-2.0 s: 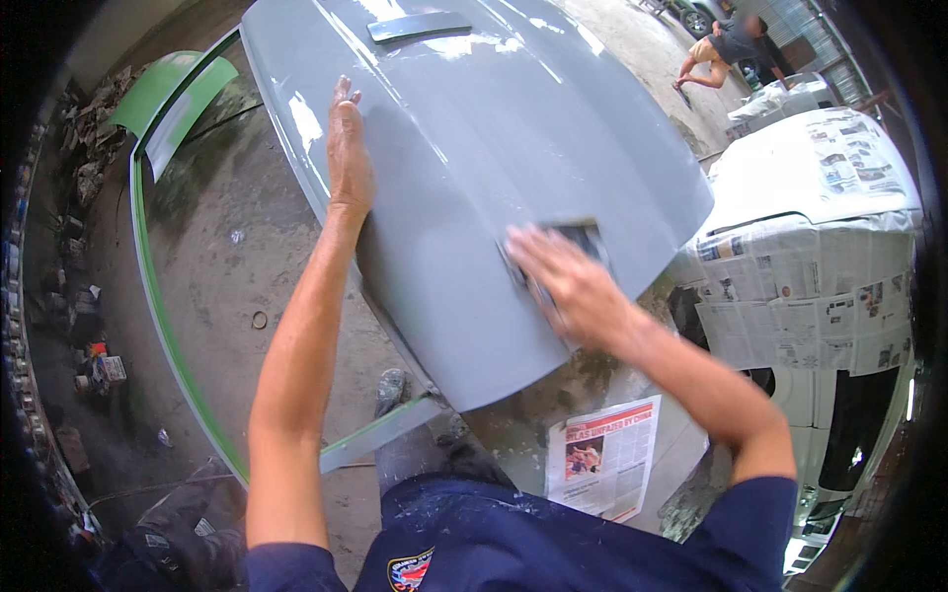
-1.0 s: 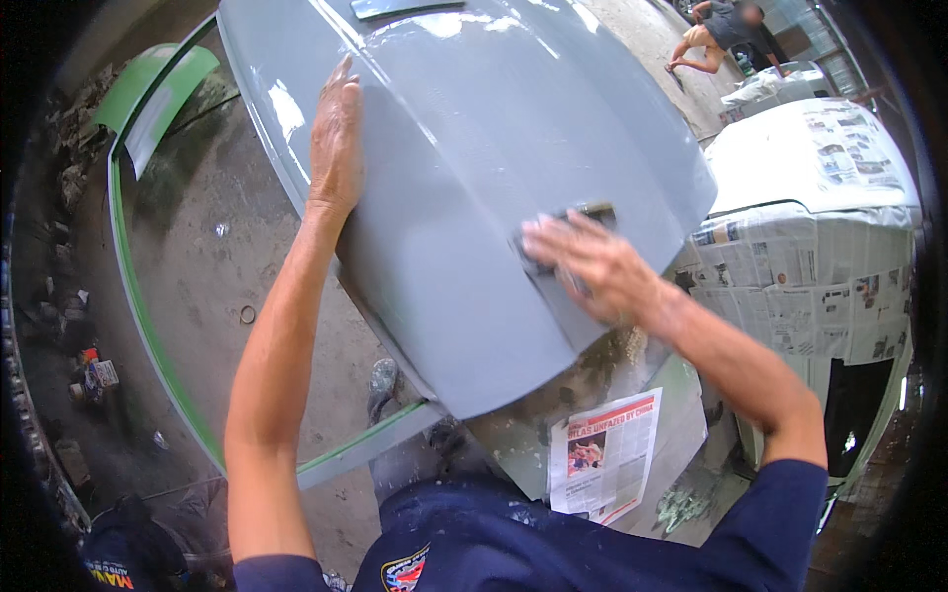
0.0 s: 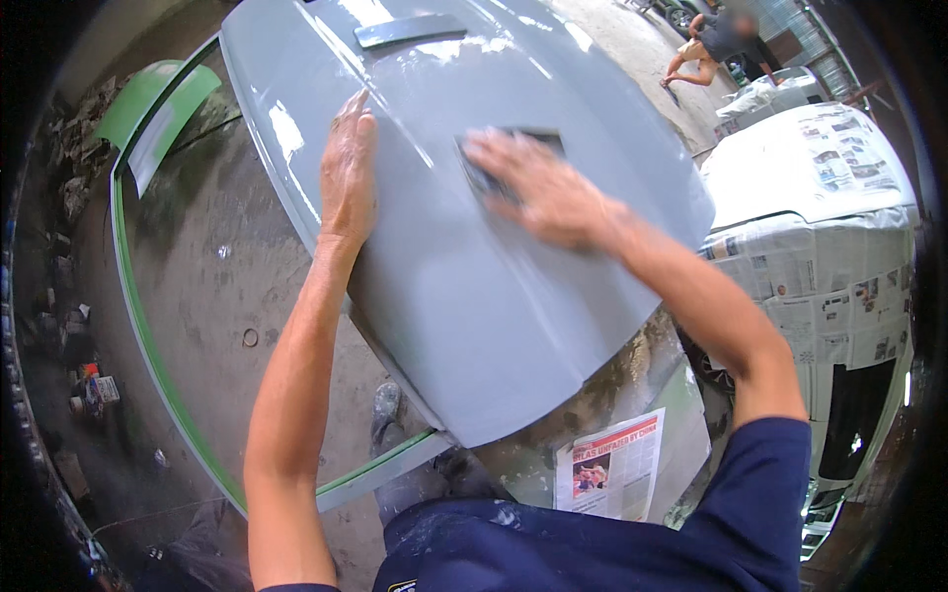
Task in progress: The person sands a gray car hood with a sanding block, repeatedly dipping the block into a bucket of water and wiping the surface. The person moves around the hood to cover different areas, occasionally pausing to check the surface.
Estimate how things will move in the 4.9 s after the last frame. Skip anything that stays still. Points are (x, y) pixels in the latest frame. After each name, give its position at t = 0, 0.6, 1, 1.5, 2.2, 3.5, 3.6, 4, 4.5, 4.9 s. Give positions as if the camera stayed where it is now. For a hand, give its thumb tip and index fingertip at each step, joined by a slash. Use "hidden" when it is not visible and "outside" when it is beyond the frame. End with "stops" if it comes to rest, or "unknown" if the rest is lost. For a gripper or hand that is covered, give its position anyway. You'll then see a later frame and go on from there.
sanding block wrapped in dark gray sandpaper: (511, 163) (623, 318) (498, 113) (592, 293) (464, 96) (588, 244) (594, 307) (439, 95) (595, 300) (428, 93)
left hand: (368, 121)/(361, 99) (371, 117)/(359, 100) (366, 125)/(358, 98) (384, 117)/(359, 101) (388, 116)/(363, 100) (378, 115)/(365, 103) (384, 119)/(369, 107) (390, 121)/(379, 110) (384, 119)/(374, 113) (370, 116)/(369, 106)
right hand: (490, 204)/(476, 147) (595, 351)/(587, 294) (478, 142)/(469, 99) (564, 331)/(556, 269) (427, 119)/(430, 81) (583, 275)/(584, 212) (587, 341)/(578, 289) (442, 128)/(434, 89) (580, 341)/(572, 281) (429, 132)/(424, 86)

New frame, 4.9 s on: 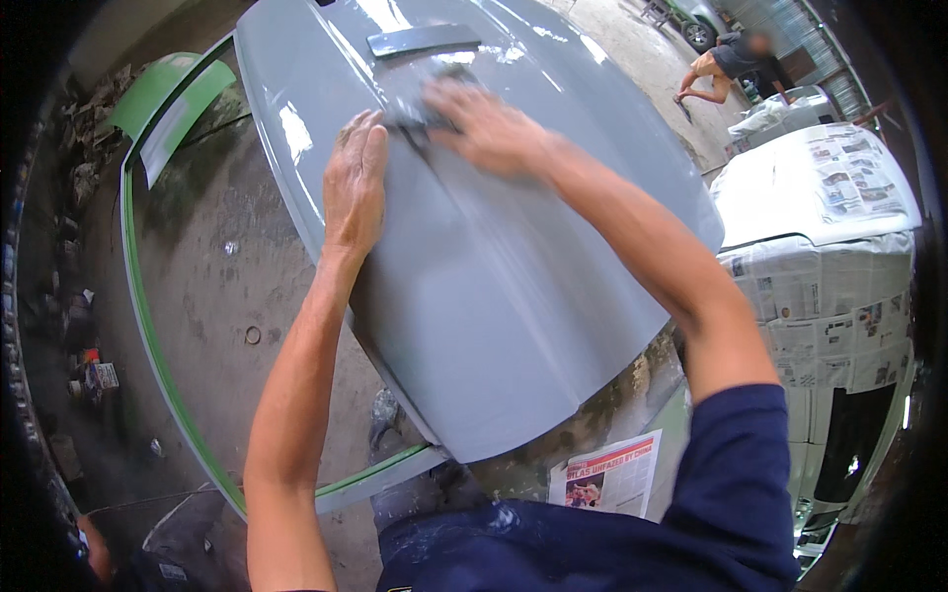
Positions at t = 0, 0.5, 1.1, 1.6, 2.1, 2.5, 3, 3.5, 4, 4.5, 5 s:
sanding block wrapped in dark gray sandpaper: (438, 105) (585, 333) (656, 449) (649, 424) (585, 418) (548, 283) (435, 107) (511, 227) (423, 80) (559, 337) (440, 179)
left hand: (378, 129)/(379, 116) (410, 122)/(373, 107) (577, 232)/(505, 189) (609, 374)/(579, 327) (581, 406)/(570, 384) (556, 314)/(549, 251) (471, 118)/(437, 84) (555, 242)/(507, 196) (456, 97)/(428, 70) (574, 355)/(564, 305) (464, 198)/(444, 181)
right hand: (438, 145)/(435, 98) (562, 371)/(557, 313) (671, 464)/(656, 432) (675, 429)/(663, 403) (609, 425)/(590, 404) (644, 255)/(661, 224) (641, 229)/(662, 198) (633, 223)/(656, 194) (631, 225)/(656, 197) (632, 220)/(652, 194) (632, 217)/(651, 194)

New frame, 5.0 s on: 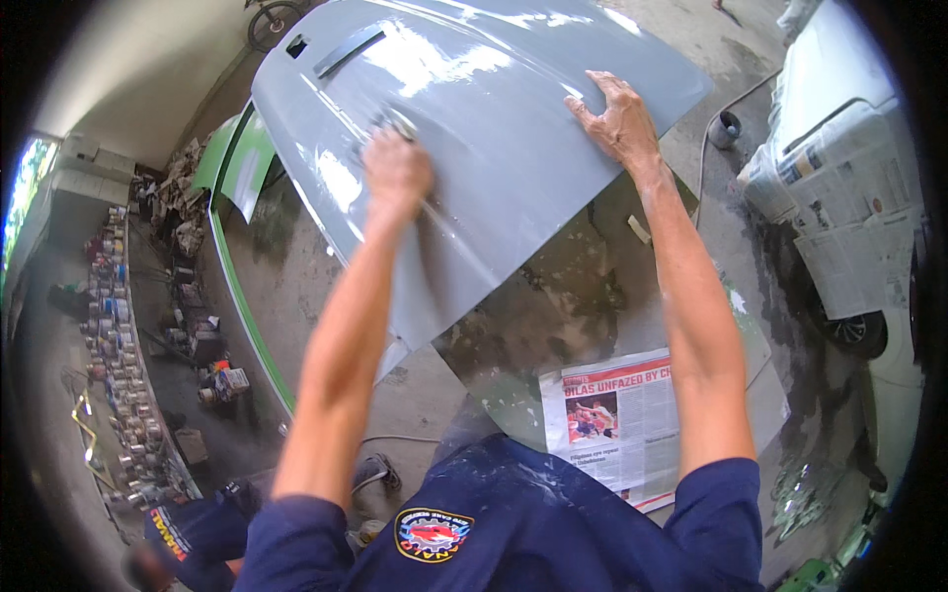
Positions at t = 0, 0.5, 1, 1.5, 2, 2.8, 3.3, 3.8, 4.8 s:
sanding block wrapped in dark gray sandpaper: (388, 141) (524, 245) (496, 227) (463, 174) (389, 111) (367, 83) (553, 192) (461, 71) (582, 128)
left hand: (409, 146)/(398, 140) (523, 271)/(526, 262) (390, 196)/(381, 189) (373, 176)/(356, 150) (365, 177)/(353, 151) stops
right hand: (570, 102)/(592, 74) (581, 210)/(559, 148) (531, 249)/(475, 199) (483, 202)/(435, 181) (398, 134)/(372, 115) (353, 103)/(352, 84) (538, 235)/(520, 182) (428, 88)/(441, 60) (557, 154)/(559, 111)

